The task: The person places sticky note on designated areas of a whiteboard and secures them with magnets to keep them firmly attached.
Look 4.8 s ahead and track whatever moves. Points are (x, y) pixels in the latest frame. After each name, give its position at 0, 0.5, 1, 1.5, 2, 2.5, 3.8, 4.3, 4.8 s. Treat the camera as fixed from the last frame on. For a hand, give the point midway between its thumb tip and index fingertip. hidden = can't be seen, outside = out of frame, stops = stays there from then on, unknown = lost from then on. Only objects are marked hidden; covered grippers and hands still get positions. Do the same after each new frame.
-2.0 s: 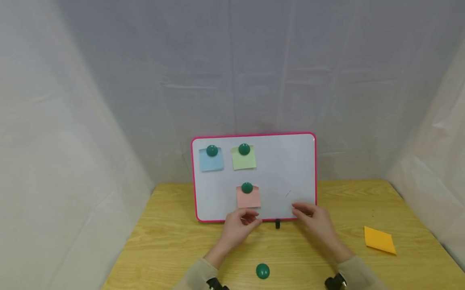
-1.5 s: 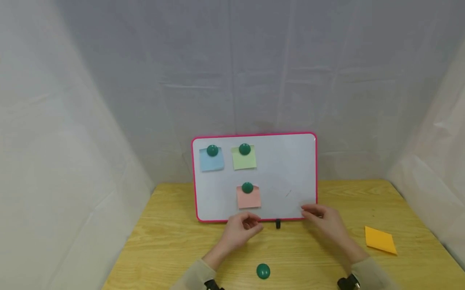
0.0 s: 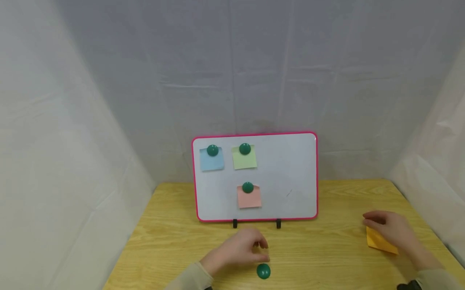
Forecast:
left hand: (261, 249) (261, 256) (259, 261) (258, 263) stops
right hand: (351, 215) (364, 221) (367, 228) (368, 233) stops

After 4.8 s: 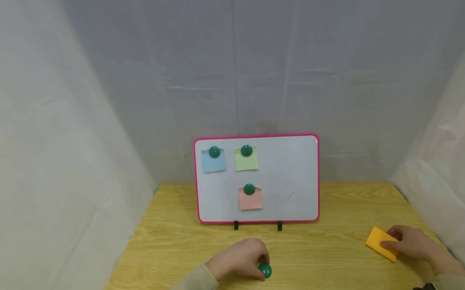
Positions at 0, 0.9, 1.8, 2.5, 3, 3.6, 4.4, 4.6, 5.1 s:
orange sticky note: hidden (382, 244) (382, 242) (375, 241) (367, 238) (351, 234) (330, 226) (325, 225) (314, 223)
round green magnet: (264, 271) (265, 270) (266, 269) (265, 267) (266, 264) (265, 260) (267, 250) (268, 247) (270, 240)
left hand: (260, 268) (260, 267) (261, 266) (260, 265) (260, 262) (259, 258) (262, 248) (263, 245) (265, 238)

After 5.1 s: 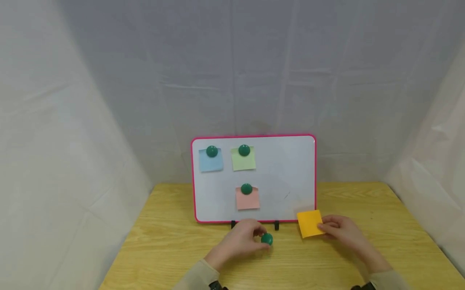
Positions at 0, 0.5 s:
right hand: (310, 221) (301, 221)

